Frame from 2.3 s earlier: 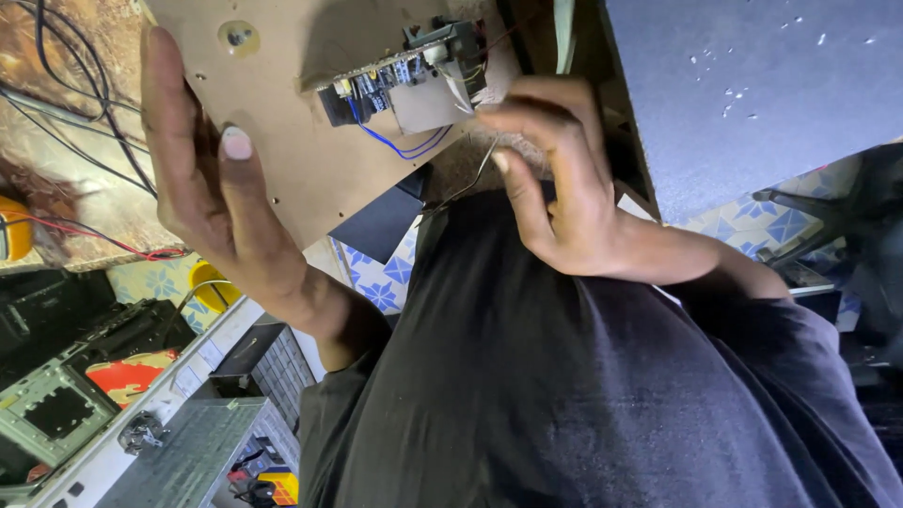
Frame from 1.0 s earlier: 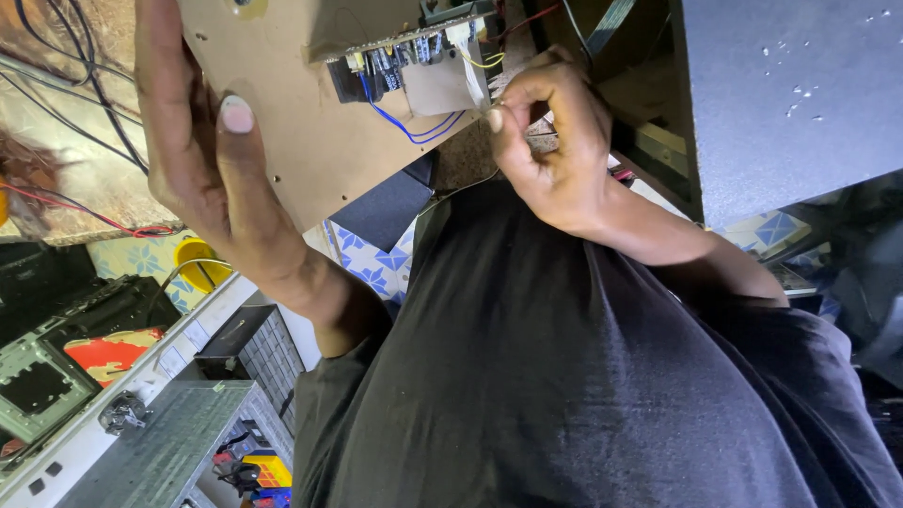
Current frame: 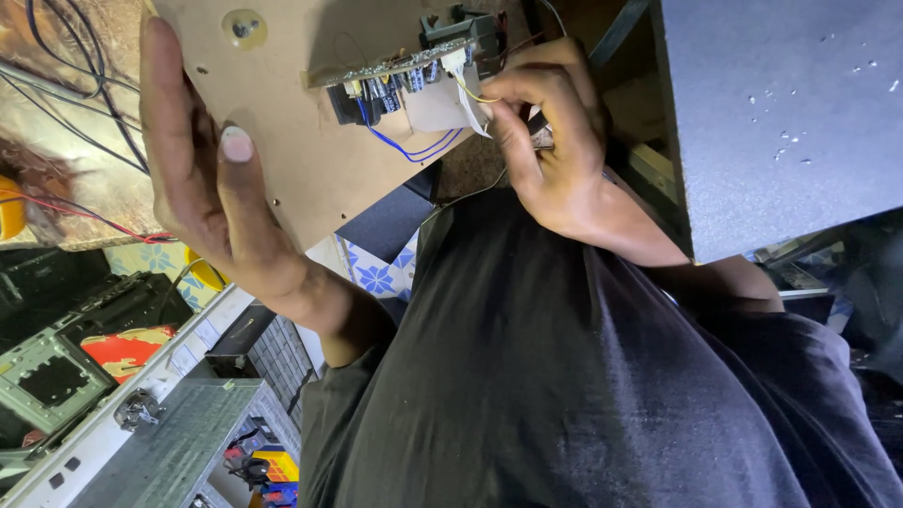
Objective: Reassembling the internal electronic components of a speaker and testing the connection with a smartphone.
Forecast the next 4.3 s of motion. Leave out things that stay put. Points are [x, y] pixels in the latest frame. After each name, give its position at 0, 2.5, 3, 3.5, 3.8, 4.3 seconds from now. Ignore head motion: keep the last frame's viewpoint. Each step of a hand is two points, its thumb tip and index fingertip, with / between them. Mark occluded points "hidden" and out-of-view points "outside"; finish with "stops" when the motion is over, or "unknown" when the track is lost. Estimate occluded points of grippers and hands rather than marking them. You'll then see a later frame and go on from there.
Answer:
brown speaker panel with circuit board: [325, 99] [311, 180] [332, 170] [228, 370] stops
smartphone in a maroon case: hidden hidden hidden [581, 432] [315, 362] [233, 272]
left hand: [232, 134]/[150, 39] [298, 173]/[317, 107] [285, 142]/[303, 71] [70, 239]/outside [24, 157]/outside outside/[15, 0]

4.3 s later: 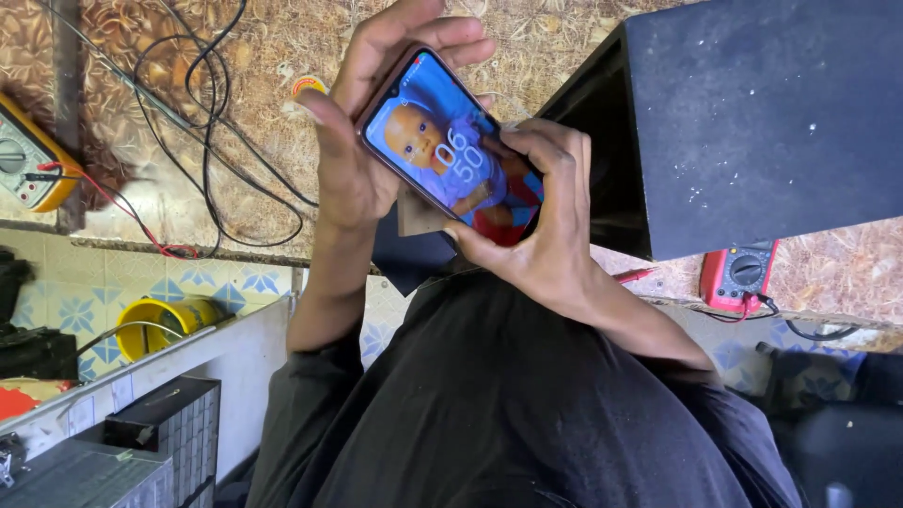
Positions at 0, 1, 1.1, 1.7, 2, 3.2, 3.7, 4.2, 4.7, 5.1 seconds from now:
smartphone in a maroon case: [454, 148] [449, 150] [450, 150] [447, 151] [511, 222] [799, 148] stops
left hand: [301, 112]/[439, 14] [359, 128]/[434, 6] [361, 126]/[435, 8] [342, 141]/[435, 8] [257, 125]/[424, 7] [289, 116]/[426, 43] [292, 114]/[430, 41] [290, 112]/[426, 45] [294, 114]/[431, 52] [300, 119]/[431, 53]
right hand: [444, 223]/[511, 137] [434, 228]/[494, 136] [433, 230]/[493, 138] [434, 229]/[495, 136] [505, 322]/[584, 204] [856, 138]/[881, 49] outside outside [881, 150]/outside [883, 158]/[864, 62]

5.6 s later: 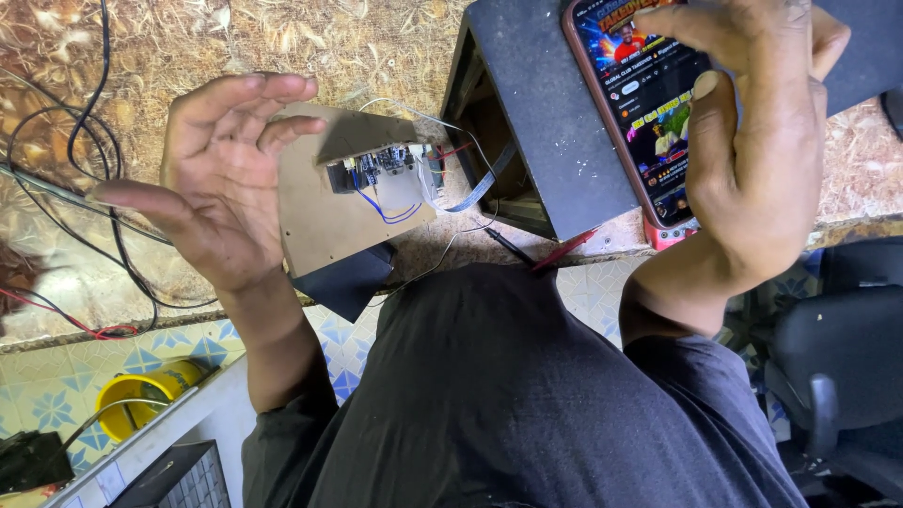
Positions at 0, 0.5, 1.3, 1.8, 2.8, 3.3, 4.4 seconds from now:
brown speaker panel with circuit board: [341, 183] [341, 183] [351, 181] [355, 182] [364, 178] [365, 177] [353, 164]
left hand: [109, 199]/[256, 93] [107, 196]/[253, 93] [94, 206]/[207, 121] [94, 205]/[198, 149] [99, 197]/[213, 144] [131, 195]/[227, 149] [226, 162]/[227, 144]
right hand: [731, 93]/[673, 9] [749, 53]/[717, 7] [436, 266]/[406, 243] [345, 285]/[309, 274] [347, 259]/[311, 265] [345, 259]/[316, 266] [475, 176]/[468, 140]

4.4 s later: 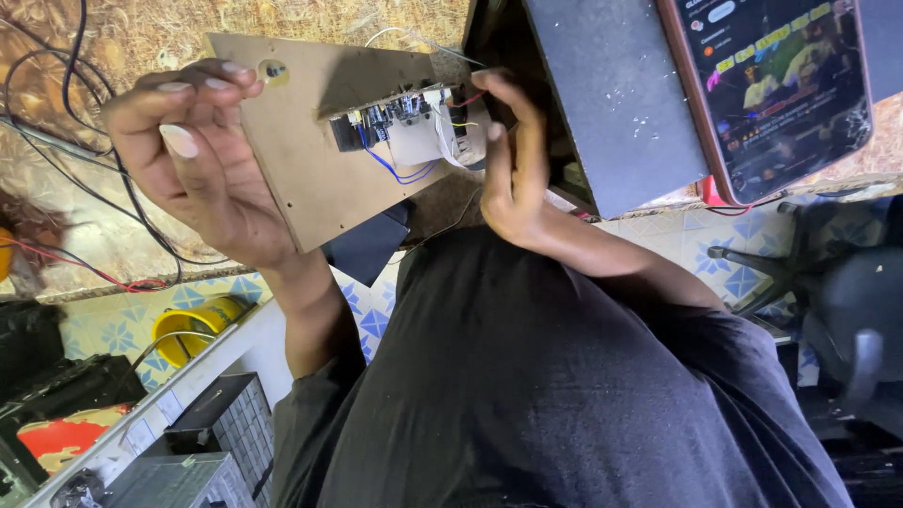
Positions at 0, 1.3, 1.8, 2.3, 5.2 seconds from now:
brown speaker panel with circuit board: [339, 138] [345, 135] [348, 137] [358, 140] hidden
left hand: [184, 136]/[186, 109] [203, 122]/[203, 103] [207, 128]/[204, 105] [241, 109]/[213, 89] unknown
right hand: [501, 129]/[493, 83] [473, 116]/[465, 88] [466, 109]/[467, 83] [488, 192]/[514, 161] outside

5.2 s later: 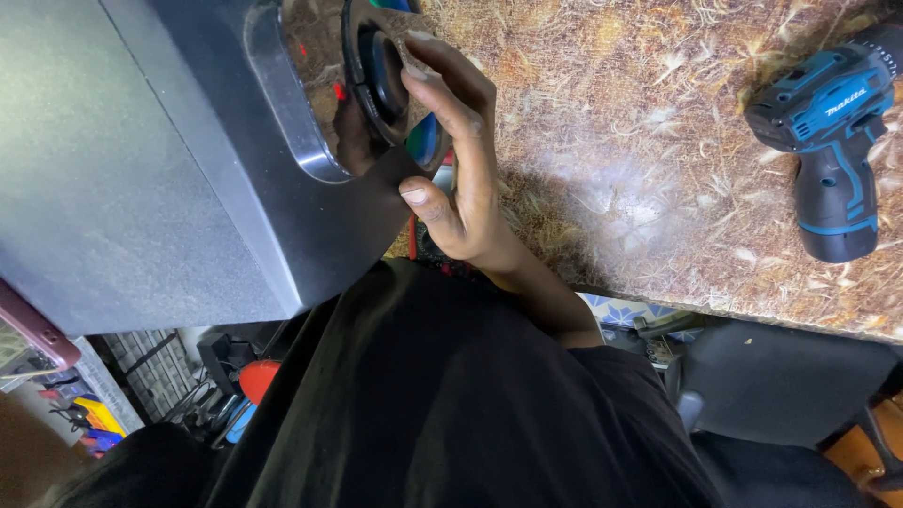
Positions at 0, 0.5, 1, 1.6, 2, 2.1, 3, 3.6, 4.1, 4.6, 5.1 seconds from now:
right hand: [420, 190]/[411, 78] [417, 195]/[407, 84] [360, 153]/[330, 150] outside outside outside outside outside outside outside outside

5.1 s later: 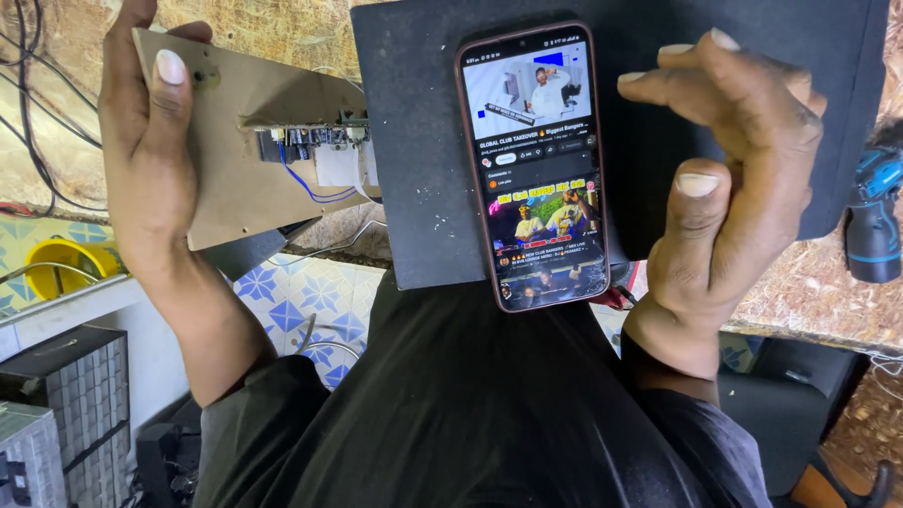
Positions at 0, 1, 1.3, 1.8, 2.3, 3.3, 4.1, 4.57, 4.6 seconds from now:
left hand: [171, 61]/outside [172, 59]/outside [173, 62]/outside [173, 61]/outside [170, 59]/outside [172, 61]/[163, 3] stops
right hand: [707, 184]/[708, 53] [708, 178]/[703, 58] [704, 182]/[700, 56] [695, 181]/[686, 58] [694, 180]/[678, 60] [686, 178]/[676, 65] [677, 183]/[670, 72] [664, 187]/[653, 80] [664, 187]/[653, 80]

